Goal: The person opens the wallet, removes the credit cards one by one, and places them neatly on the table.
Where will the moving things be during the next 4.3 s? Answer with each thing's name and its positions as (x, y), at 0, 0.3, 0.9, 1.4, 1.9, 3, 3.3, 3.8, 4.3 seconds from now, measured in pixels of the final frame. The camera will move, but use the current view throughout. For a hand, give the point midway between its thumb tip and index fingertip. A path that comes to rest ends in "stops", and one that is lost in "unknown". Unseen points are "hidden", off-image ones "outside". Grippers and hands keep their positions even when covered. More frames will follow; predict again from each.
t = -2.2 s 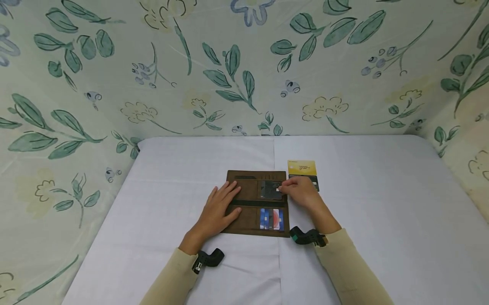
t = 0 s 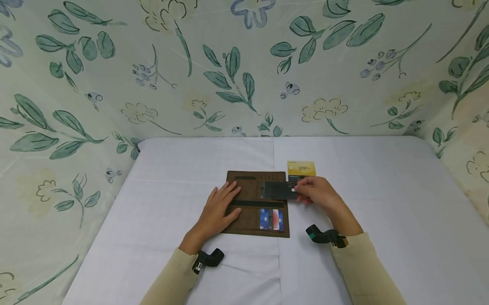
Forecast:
black card with chip: (284, 191) (291, 192) (302, 196) (305, 199) (304, 201) (305, 200) (305, 201) (305, 201) (315, 201)
right hand: (301, 188) (307, 190) (320, 194) (324, 197) (325, 203) (326, 203) (327, 202) (324, 199) (306, 193)

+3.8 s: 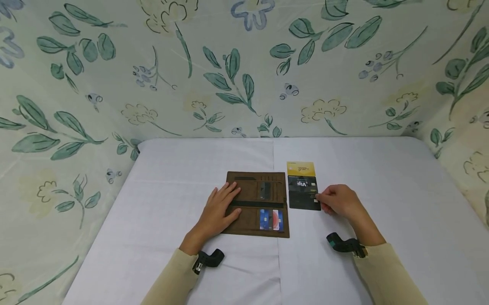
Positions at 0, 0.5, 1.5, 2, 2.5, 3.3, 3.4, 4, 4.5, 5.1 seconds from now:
black card with chip: (304, 201) (315, 202) stops
right hand: (324, 199) (306, 193) (278, 187) (276, 188) (275, 188) (274, 190) (275, 190) (273, 193) (275, 190) (278, 190)

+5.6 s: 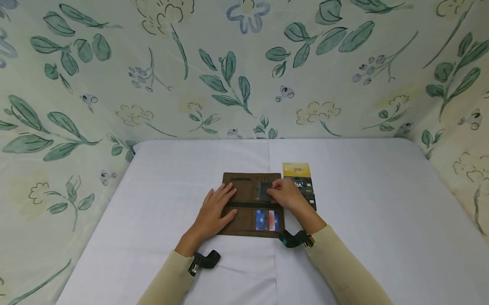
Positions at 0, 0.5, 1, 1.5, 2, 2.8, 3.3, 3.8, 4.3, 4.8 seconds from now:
black card with chip: (266, 191) (266, 192) (266, 193) (266, 193) (269, 193) (272, 193) (283, 196) (296, 208) (302, 218) (302, 221)
right hand: (273, 191) (275, 190) (276, 190) (278, 191) (282, 192) (289, 191) (300, 195) (314, 207) (320, 219) (320, 224)

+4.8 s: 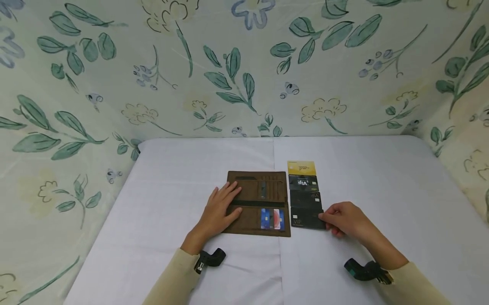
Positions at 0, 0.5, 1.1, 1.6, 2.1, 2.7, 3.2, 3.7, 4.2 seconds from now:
right hand: (326, 222) (328, 223) (328, 223) (313, 204) (295, 195) (278, 190) (272, 189) stops

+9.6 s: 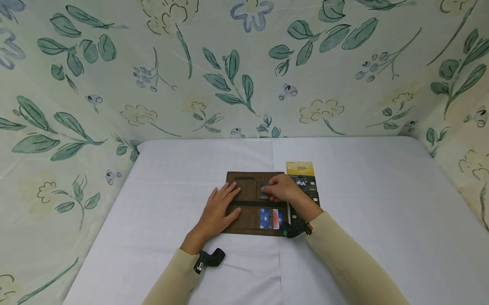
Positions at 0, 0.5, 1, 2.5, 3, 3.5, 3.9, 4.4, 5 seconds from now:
black Vip card: (264, 191) (265, 190) (267, 190) (268, 190) (269, 190) (271, 189) (273, 188) (278, 187) (286, 188)
right hand: (269, 190) (271, 191) (274, 190) (274, 190) (274, 190) (280, 186) (286, 186) (293, 185) (303, 187)

